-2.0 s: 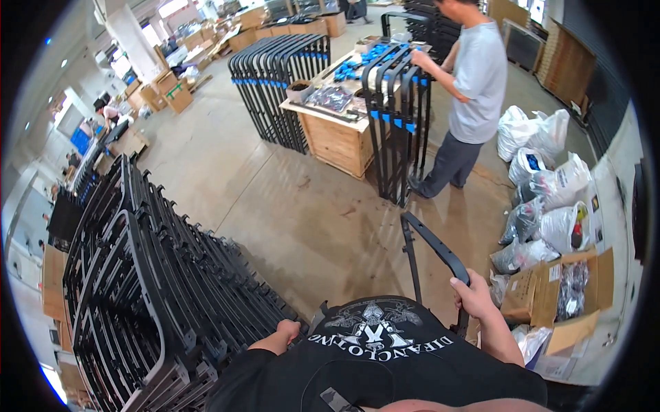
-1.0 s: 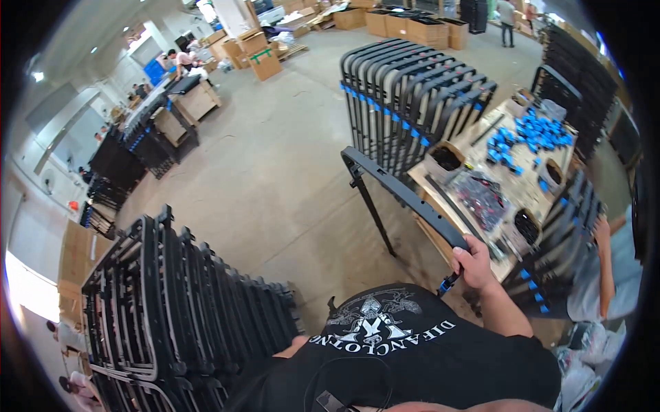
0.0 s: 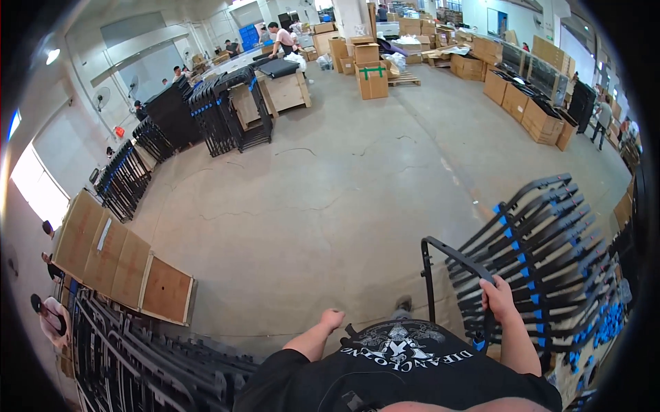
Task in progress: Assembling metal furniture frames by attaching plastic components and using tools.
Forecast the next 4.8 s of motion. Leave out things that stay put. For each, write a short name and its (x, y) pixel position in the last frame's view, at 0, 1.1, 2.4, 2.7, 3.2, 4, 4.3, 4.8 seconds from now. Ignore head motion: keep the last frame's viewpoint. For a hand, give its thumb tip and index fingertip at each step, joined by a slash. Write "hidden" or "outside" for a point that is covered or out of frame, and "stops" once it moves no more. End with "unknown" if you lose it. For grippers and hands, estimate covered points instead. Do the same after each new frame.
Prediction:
black U-shaped metal frame: (458, 257) (459, 111) (517, 119) (528, 125) (543, 160) (565, 155) (570, 158) (597, 167)
left hand: (344, 316)/(341, 317) (342, 204)/(337, 210) (410, 142)/(406, 142) (455, 115)/(455, 116) (496, 132)/(495, 134) (518, 134)/(515, 134) (556, 141)/(556, 142) (571, 177)/(570, 178)
right hand: (482, 282)/(485, 288) (479, 138)/(478, 141) (530, 125)/(529, 130) (532, 128)/(529, 133) (547, 160)/(547, 167) (559, 149)/(559, 154) (562, 150)/(561, 154) (589, 156)/(588, 160)

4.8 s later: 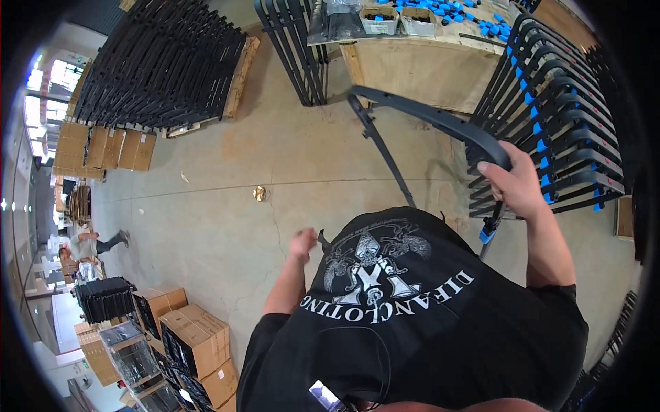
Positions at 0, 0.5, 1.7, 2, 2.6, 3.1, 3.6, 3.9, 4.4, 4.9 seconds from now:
black U-shaped metal frame: (433, 116) (339, 47) outside outside stops
left hand: (312, 229)/(313, 231) (215, 47)/(230, 43) outside outside outside stops
right hand: (482, 165)/(484, 159) (443, 75)/(448, 69) outside (439, 33)/(445, 32) (405, 25)/(408, 26) (403, 20)/(402, 23) (378, 20)/(378, 21) (376, 21)/(380, 25) stops

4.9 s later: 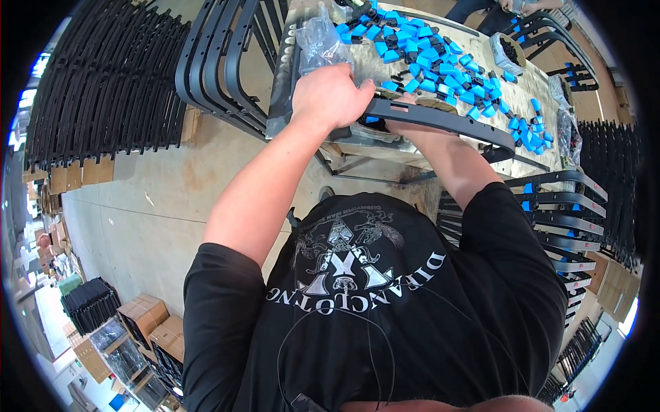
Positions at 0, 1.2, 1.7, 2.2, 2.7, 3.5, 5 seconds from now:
black U-shaped metal frame: (425, 116) (427, 117) (423, 116) (419, 112) (430, 115) (392, 107) (392, 107)
blue and black plastic latch: (371, 119) (371, 119) (394, 133) (424, 153) (420, 179) (335, 173) (306, 159)
left hand: (368, 87)/(345, 89) (367, 86)/(344, 87) (366, 87)/(345, 89) (366, 85)/(345, 85) (350, 116)/(343, 109) (308, 178)/(306, 167) (296, 139)/(297, 144)
right hand: (390, 115)/(387, 115) (410, 95)/(405, 94) (375, 110)/(381, 115) (419, 142)/(413, 148) (432, 161)/(413, 167) (347, 154)/(315, 147) (303, 162)/(304, 160)

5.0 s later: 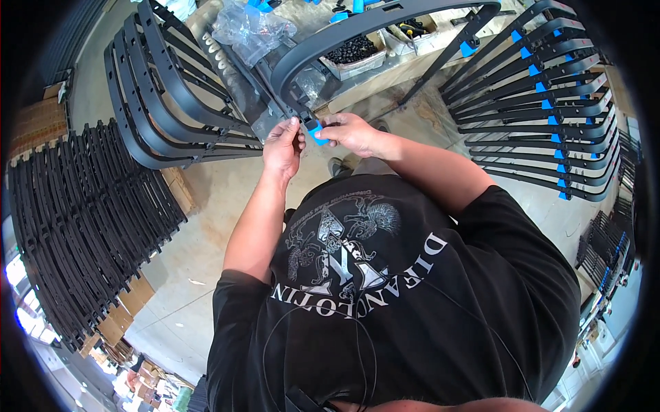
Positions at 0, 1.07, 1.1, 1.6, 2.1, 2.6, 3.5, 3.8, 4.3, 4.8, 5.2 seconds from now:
left hand: (294, 120)/(298, 125) (290, 113)/(298, 125) (289, 111)/(298, 125) (290, 119)/(298, 131) (290, 118)/(296, 128) (292, 118)/(296, 128) (295, 119)/(295, 120) (292, 118)/(298, 126) (300, 123)/(302, 126) (269, 98)/(276, 103) (303, 64)/(303, 60)
right hand: (317, 136)/(315, 135) (317, 134)/(321, 140) (317, 135)/(321, 139) (317, 135)/(319, 138) (320, 133)/(322, 135) (352, 116)/(349, 117) (373, 112)/(371, 112) (369, 123)/(367, 122) (374, 122)/(372, 122) (373, 131)/(372, 131) (412, 155)/(415, 157)

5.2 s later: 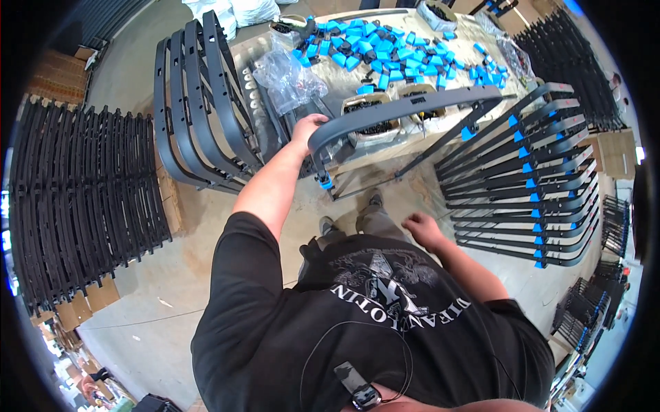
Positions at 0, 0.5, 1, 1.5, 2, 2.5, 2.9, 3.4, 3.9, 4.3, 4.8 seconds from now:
dark straight metal bar: hidden (313, 103) (296, 216) (274, 220) (314, 188) (283, 131) hidden hidden hidden hidden hidden
left hand: (323, 125)/(323, 121) (322, 127)/(319, 118) (307, 221)/(304, 216) (285, 213)/(284, 217) (324, 203)/(319, 202) (309, 137)/(303, 133) (293, 191)/(294, 194) (306, 210)/(304, 207) (343, 210)/(341, 199) (339, 206)/(331, 200) (320, 188)/(315, 187)
right hand: (402, 223)/(404, 225) (425, 244)/(426, 246) (437, 88)/(442, 87) (399, 76)/(408, 77) (398, 80)/(407, 78) (397, 81)/(409, 79) (409, 77)/(419, 75) (375, 171)/(361, 187) (354, 171)/(329, 181) (342, 192)/(332, 197) (336, 180)/(333, 184)

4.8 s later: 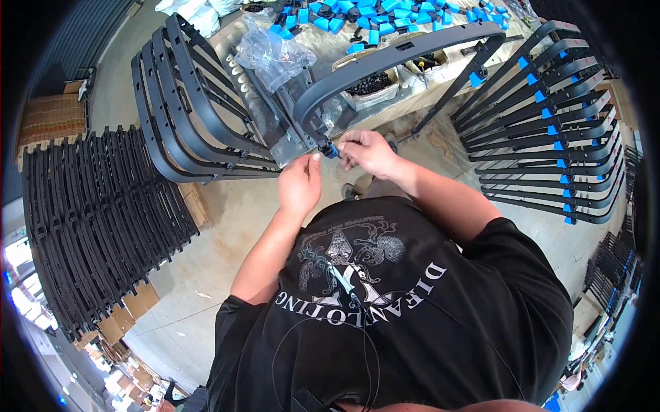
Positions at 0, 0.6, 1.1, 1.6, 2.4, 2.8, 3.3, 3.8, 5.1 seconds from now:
yellow and black T-handle hex key: (422, 64) (422, 64) (422, 64) (422, 64) (422, 64) (412, 54) (384, 122) (334, 165) (301, 157)
silver ratchet wrench: hidden hidden hidden hidden hidden hidden (392, 146) (380, 187) (363, 161)
left hand: (322, 161)/(318, 161) (322, 148)/(313, 155) (321, 147)/(313, 154) (319, 147)/(312, 156) (320, 148)/(313, 154) (319, 147)/(312, 152) (322, 148)/(313, 153) (328, 174)/(326, 152) (303, 153)/(300, 153)
right hand: (339, 149)/(337, 153) (331, 141)/(333, 148) (328, 133)/(332, 145) (325, 139)/(329, 149) (381, 86)/(396, 79) (406, 75)/(409, 67) (395, 166)/(395, 147) (385, 190)/(382, 181) (364, 171)/(366, 170)

